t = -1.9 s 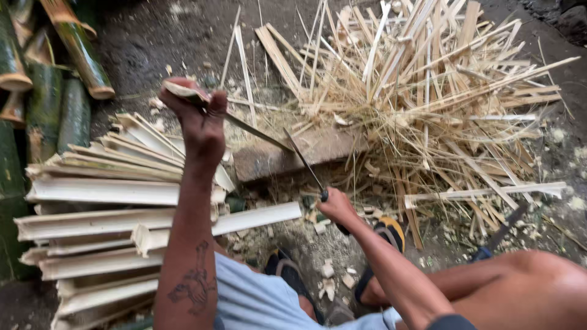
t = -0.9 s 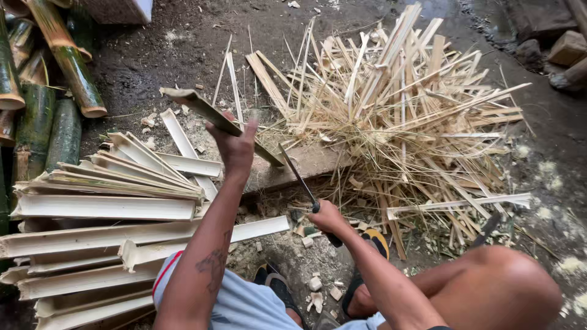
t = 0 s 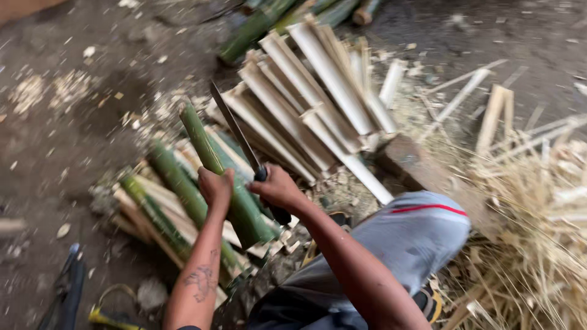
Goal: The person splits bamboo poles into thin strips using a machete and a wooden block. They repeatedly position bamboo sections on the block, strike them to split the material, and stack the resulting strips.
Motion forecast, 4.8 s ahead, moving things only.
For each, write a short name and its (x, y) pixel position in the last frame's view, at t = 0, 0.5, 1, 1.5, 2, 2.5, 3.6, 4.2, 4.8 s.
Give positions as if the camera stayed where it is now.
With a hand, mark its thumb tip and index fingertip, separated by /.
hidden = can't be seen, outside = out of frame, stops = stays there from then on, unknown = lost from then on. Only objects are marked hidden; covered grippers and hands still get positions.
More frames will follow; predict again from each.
machete: (242, 142) (253, 168) (384, 106) (530, 103) (505, 169) (474, 152) (456, 205) (543, 193) outside
green-backed bamboo slat: (220, 176) (231, 179) (247, 170) (247, 170) (247, 170) (247, 170) hidden hidden hidden
split bamboo slat with pale inside: (349, 158) (349, 158) (361, 154) (434, 143) (525, 120) (557, 111) outside (562, 154) (551, 170)
left hand: (228, 169)/(210, 171) (245, 186)/(222, 174) (383, 186)/(393, 179) (424, 166)/(427, 157) (509, 97)/(511, 92) (512, 94)/(506, 98) (541, 114)/(531, 120) (517, 167)/(523, 149) (493, 189)/(513, 171)
right hand: (246, 187)/(258, 185) (267, 207)/(275, 201) (408, 156)/(413, 146) (520, 167)/(535, 165) (471, 205)/(476, 208) (442, 178)/(447, 180) (427, 228)/(434, 231) (492, 225)/(509, 224) (529, 205)/(550, 190)

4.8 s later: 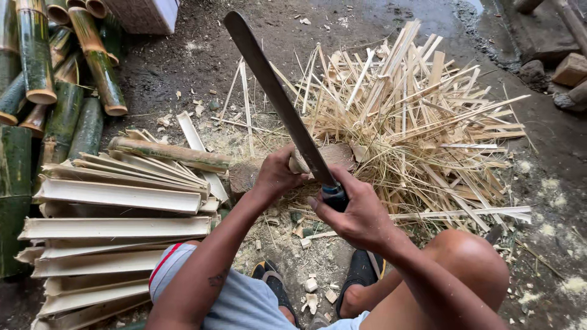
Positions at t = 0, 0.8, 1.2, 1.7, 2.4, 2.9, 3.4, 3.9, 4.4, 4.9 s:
machete: (289, 115) (292, 112) (293, 109) (290, 110) (290, 104) (287, 113) (290, 109) (278, 141) (281, 157) (284, 172)
split bamboo slat with pale inside: (298, 163) (299, 159) (301, 159) (299, 159) (299, 151) (300, 154) (303, 154) (286, 155) (287, 149) (259, 139)
left hand: (308, 176)/(304, 152) (309, 173)/(305, 153) (311, 174)/(304, 153) (311, 173)/(305, 153) (312, 168)/(305, 156) (309, 170)/(298, 160) (301, 164)/(288, 150) (270, 52)/(251, 78) (276, 117)/(265, 126) (253, 106)/(237, 89)
right hand: (312, 204)/(315, 175) (312, 198)/(314, 175) (316, 197)/(314, 172) (316, 200)/(316, 175) (319, 198)/(330, 188) (319, 195)/(331, 186) (321, 194)/(331, 186) (306, 184)/(314, 177) (299, 189)/(301, 186) (286, 193)/(293, 188)

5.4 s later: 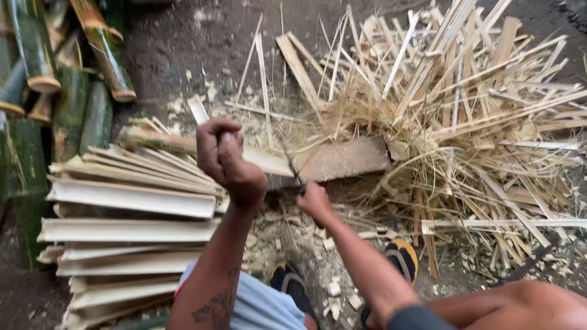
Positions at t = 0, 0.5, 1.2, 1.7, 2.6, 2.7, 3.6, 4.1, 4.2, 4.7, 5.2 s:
machete: (292, 165) (297, 157) (250, 188) (292, 168) (293, 162) (289, 166) (259, 188) (269, 181) (306, 167) (307, 174) (269, 198)
split bamboo slat with pale inside: (257, 159) (270, 136) (261, 183) (254, 165) (244, 149) (245, 150) (248, 166) (247, 167) (249, 164) (244, 163) (256, 170)
left hand: (228, 137)/(237, 131) (259, 111)/(270, 109) (238, 186)/(224, 179) (224, 155)/(207, 157) (196, 133)/(190, 123) (199, 128)/(188, 120) (200, 152)/(205, 161) (186, 144)/(196, 157) (185, 144)/(195, 157) (203, 143)/(206, 161) (216, 152)/(223, 161)
right hand: (298, 194)/(301, 187) (302, 192)/(307, 189) (289, 243)/(297, 234) (302, 205)/(309, 202) (306, 199)/(312, 196) (306, 207)/(309, 203) (287, 236)/(289, 228) (296, 219)/(296, 215) (312, 207)/(313, 205) (318, 214)/(321, 210) (294, 234)/(297, 231)

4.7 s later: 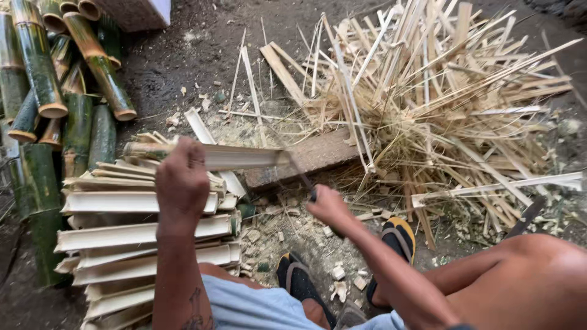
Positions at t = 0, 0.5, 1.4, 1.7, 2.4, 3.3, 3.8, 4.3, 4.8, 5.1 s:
machete: (298, 171) (263, 194) (286, 174) (275, 170) (314, 183) (302, 176) (267, 151) (294, 166) (311, 179) (349, 180)
split bamboo slat with pale inside: (234, 158) (246, 163) (238, 168) (245, 170) (244, 156) (238, 149) (240, 143) (236, 143) (238, 157) (279, 183)
left hand: (195, 141)/(199, 159) (207, 148)/(214, 158) (209, 142)/(210, 153) (220, 157)/(217, 180) (206, 134)/(214, 126) (205, 124)/(200, 137) (232, 124)/(211, 128) (210, 119)/(193, 124) (183, 130)/(199, 124) (282, 161)/(285, 153)
right hand: (312, 207)/(315, 203) (290, 226)/(292, 223) (308, 219)/(310, 219) (310, 220)/(314, 216) (326, 218)/(330, 216) (315, 215)/(314, 209) (284, 209)/(294, 205) (309, 208)/(311, 205) (329, 212)/(332, 211) (345, 206)/(349, 205)

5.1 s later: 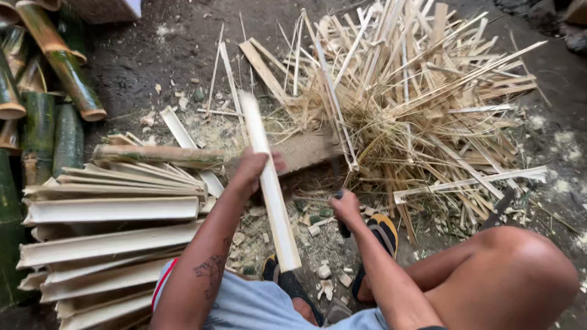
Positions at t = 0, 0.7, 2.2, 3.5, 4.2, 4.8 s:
machete: (338, 179) (267, 183) (296, 180) (290, 168) (304, 173) (74, 278)
split bamboo slat with pale inside: (270, 182) (240, 154) (230, 147) (232, 135) (227, 128) outside
left hand: (272, 160)/(275, 152) (185, 141)/(202, 149) (179, 130)/(215, 126) (220, 114)/(202, 114) (221, 104)/(199, 110) (47, 302)/(62, 308)
right hand: (334, 205)/(338, 204) (289, 230)/(289, 223) (308, 221)/(308, 220) (306, 211)/(306, 204) (315, 207)/(321, 205) outside/(155, 321)

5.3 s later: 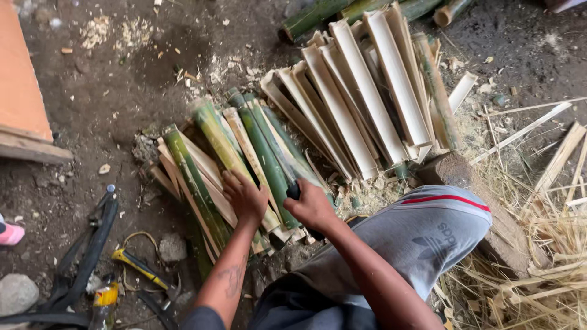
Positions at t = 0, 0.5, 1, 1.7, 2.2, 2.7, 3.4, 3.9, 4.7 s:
machete: (277, 156) (380, 118) (461, 130) (471, 111) (504, 110) (564, 72) (506, 212) (540, 205) outside
split bamboo slat with pale inside: (234, 165) (246, 155) (246, 155) (246, 155) (246, 155) (246, 155) (246, 155) hidden hidden
split bamboo slat with pale inside: (399, 78) (399, 78) (399, 78) (387, 91) (415, 70) (477, 49) outside outside (576, 195)
left hand: (261, 184)/(230, 168) (354, 151)/(359, 146) (406, 132)/(417, 127) (392, 144)/(389, 144) (427, 93)/(430, 95) outside outside outside (555, 217)/(577, 194)
right hand: (288, 202)/(295, 195) (377, 164)/(390, 167) (438, 168)/(447, 172) (439, 154)/(447, 158) (457, 148)/(463, 156) (485, 123)/(487, 123) (469, 234)/(475, 239) (482, 234)/(485, 240) outside

